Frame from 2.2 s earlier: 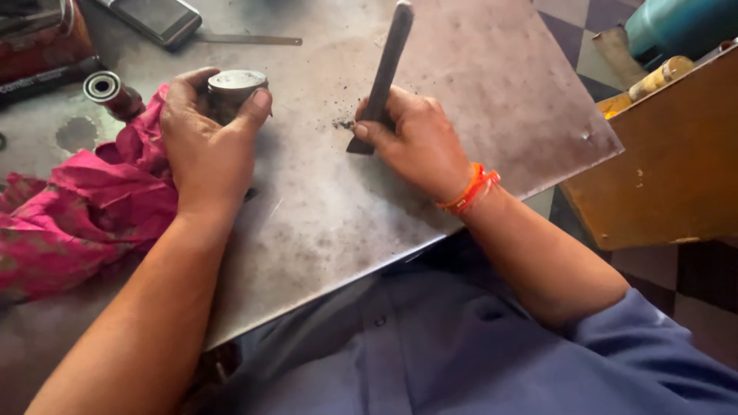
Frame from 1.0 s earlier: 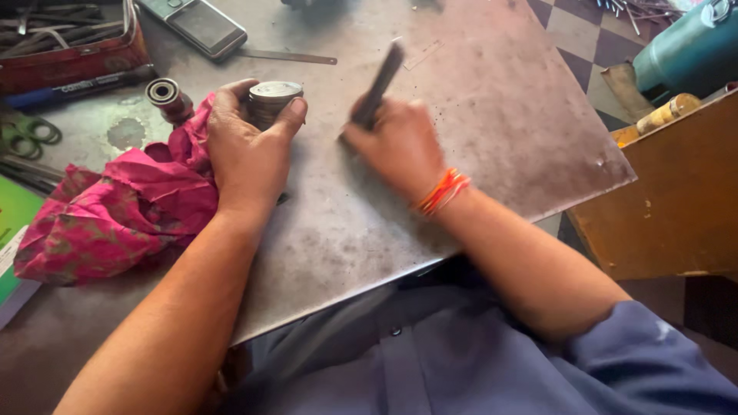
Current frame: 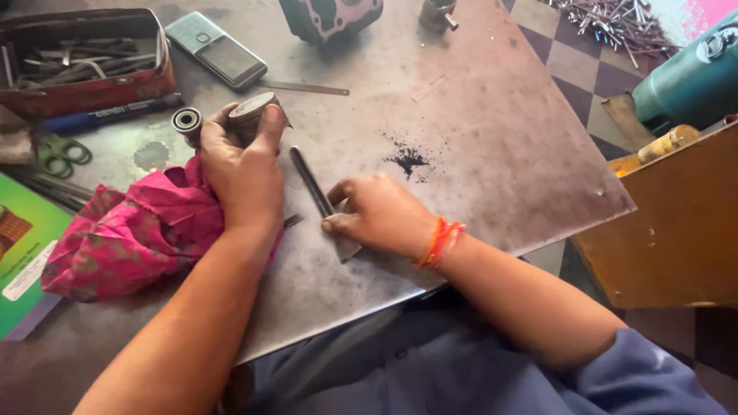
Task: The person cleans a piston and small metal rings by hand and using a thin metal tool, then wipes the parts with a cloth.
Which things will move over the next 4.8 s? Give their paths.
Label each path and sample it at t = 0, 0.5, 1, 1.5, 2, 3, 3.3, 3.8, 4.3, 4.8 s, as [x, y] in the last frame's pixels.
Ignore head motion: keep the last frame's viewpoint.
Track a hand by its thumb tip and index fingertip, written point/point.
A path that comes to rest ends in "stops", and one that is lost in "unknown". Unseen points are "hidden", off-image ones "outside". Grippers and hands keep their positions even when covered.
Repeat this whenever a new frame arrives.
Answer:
small metal piston: [253, 118] [259, 118] [260, 118] [264, 118] stops
long thin hacksaw blade: [304, 88] [280, 82] [306, 117] [336, 143] [365, 172] [412, 138] [444, 117] [355, 141] [351, 151] [381, 165]
left hand: [275, 111]/[245, 105] [284, 114]/[241, 100] [284, 114]/[248, 104] [288, 115]/[251, 107] stops
right hand: [327, 226]/[333, 209] [311, 87]/[312, 79] [335, 123]/[329, 114] [367, 164]/[357, 154] [397, 188]/[388, 180] [439, 155]/[431, 149] [469, 132]/[459, 124] [381, 159]/[376, 154] [386, 175]/[374, 168] [389, 229]/[379, 221]

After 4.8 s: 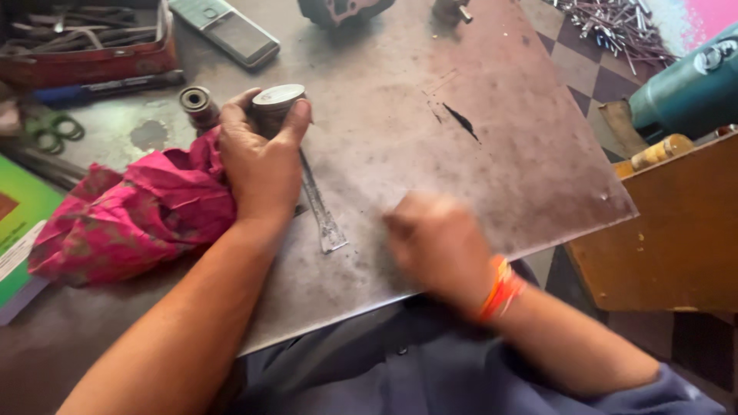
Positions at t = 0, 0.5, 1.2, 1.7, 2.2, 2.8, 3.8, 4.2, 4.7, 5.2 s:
long thin hacksaw blade: [394, 163] [426, 180] [435, 124] [424, 108] [394, 59] [356, 67] [427, 148] [479, 115] [482, 113] [460, 107]
right hand: [397, 229]/[387, 220] [461, 197]/[451, 189] [463, 146]/[451, 137] [445, 139]/[446, 125] [416, 76]/[416, 68] [378, 87]/[376, 80] [452, 169]/[439, 152] [504, 132]/[490, 116] [512, 126]/[500, 116] [486, 128]/[480, 119]

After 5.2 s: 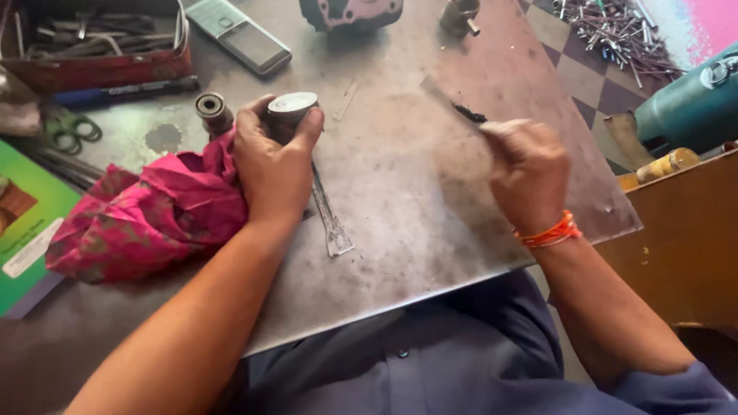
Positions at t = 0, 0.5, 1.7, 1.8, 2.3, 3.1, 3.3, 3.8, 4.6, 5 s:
small metal piston: [292, 114] [292, 117] [349, 154] [347, 155] [343, 154] stops
long thin hacksaw blade: [461, 114] [520, 100] [517, 95] stops
short metal blade piece: [307, 214] [307, 214] [363, 116] [363, 120] [363, 134] [366, 141] [364, 141] [363, 146] [363, 149] [364, 157]
left hand: [317, 114]/[277, 98] [318, 114]/[278, 99] [364, 178]/[339, 125] [364, 183]/[336, 124] [360, 175]/[342, 127] [358, 166]/[339, 125] stops
right hand: [488, 136]/[481, 127] [540, 115]/[531, 101] [384, 119]/[371, 100] [382, 120]/[372, 110] [376, 128]/[364, 122] [374, 145]/[366, 136] [374, 144]/[364, 136] [373, 146]/[361, 136] [370, 150]/[360, 141] [372, 152]/[366, 144]

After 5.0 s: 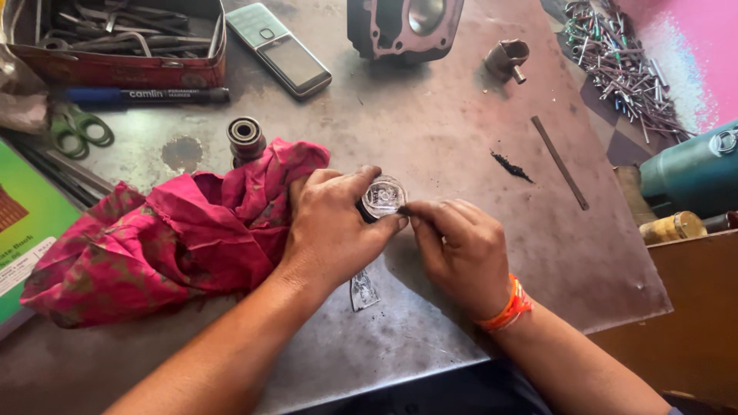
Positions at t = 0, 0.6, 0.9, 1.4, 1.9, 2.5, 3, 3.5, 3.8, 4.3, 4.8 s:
small metal piston: [382, 198] [382, 199] [384, 200] [384, 202] [385, 210] [392, 214] [392, 212] [387, 211] [390, 212] [387, 212] [393, 212]
short metal blade piece: [402, 210] [404, 209] [408, 203] [400, 197] [399, 193] [411, 204] [402, 196] [399, 197] [401, 194] hidden hidden
left hand: [399, 220]/[377, 172] [401, 223]/[375, 171] [402, 223]/[375, 172] [405, 228]/[380, 175] [398, 230]/[390, 181] [407, 239]/[388, 197] [401, 235]/[397, 191] [398, 235]/[393, 192] [399, 235]/[394, 192] [397, 237]/[392, 190] [404, 235]/[392, 184]
right hand: [418, 211]/[413, 202] [422, 210]/[415, 199] [422, 213]/[414, 203] [415, 210]/[406, 195] [404, 198]/[398, 186] [420, 209]/[417, 200] [415, 197]/[411, 192] [418, 197]/[413, 194] [415, 194]/[412, 191] [419, 198]/[415, 196] [418, 200]/[413, 196]

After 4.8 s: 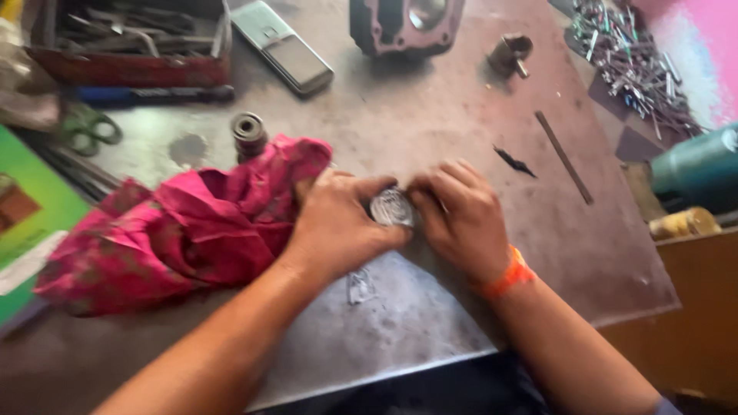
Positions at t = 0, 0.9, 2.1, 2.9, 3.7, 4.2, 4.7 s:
left hand: [401, 231]/[389, 181] [395, 236]/[391, 191] [397, 235]/[395, 193] [392, 232]/[388, 187] [394, 235]/[393, 196] [407, 247]/[388, 204] [402, 235]/[388, 198]
right hand: [414, 197]/[409, 192] [414, 194]/[413, 188] [400, 204]/[397, 200] [399, 207]/[394, 199] [401, 199]/[397, 193] [407, 198]/[401, 190] [408, 201]/[407, 197]

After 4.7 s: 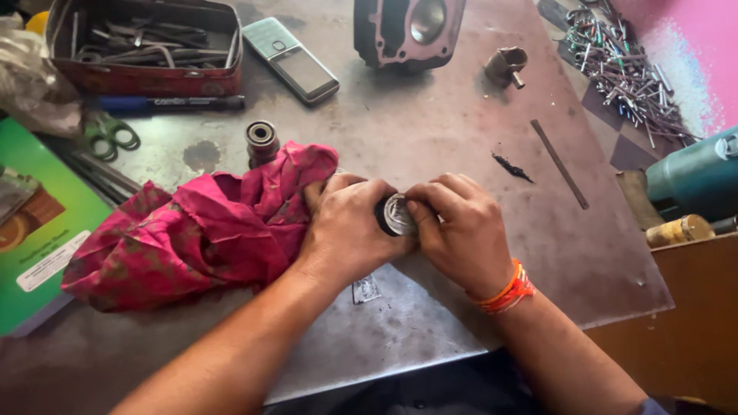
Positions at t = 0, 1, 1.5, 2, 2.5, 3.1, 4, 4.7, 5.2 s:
small metal piston: [395, 214] [392, 217] [389, 218] [391, 224] [392, 223] [390, 225] [389, 225] [390, 227] [386, 202]
short metal blade piece: [404, 201] [398, 213] hidden hidden hidden hidden hidden hidden [440, 167]
left hand: [409, 233]/[395, 198] [411, 233]/[397, 201] [403, 224]/[397, 210] [405, 233]/[399, 211] [405, 244]/[399, 219] [403, 249]/[400, 220] [399, 239]/[398, 215] [403, 248]/[402, 217] [422, 240]/[387, 181]
right hand: [414, 198]/[414, 195] [405, 213]/[402, 205] [406, 218]/[406, 215] [406, 223]/[406, 218] [411, 233]/[408, 224] [413, 229]/[404, 221] [407, 225]/[405, 221] [410, 236]/[402, 226] [450, 172]/[446, 164]

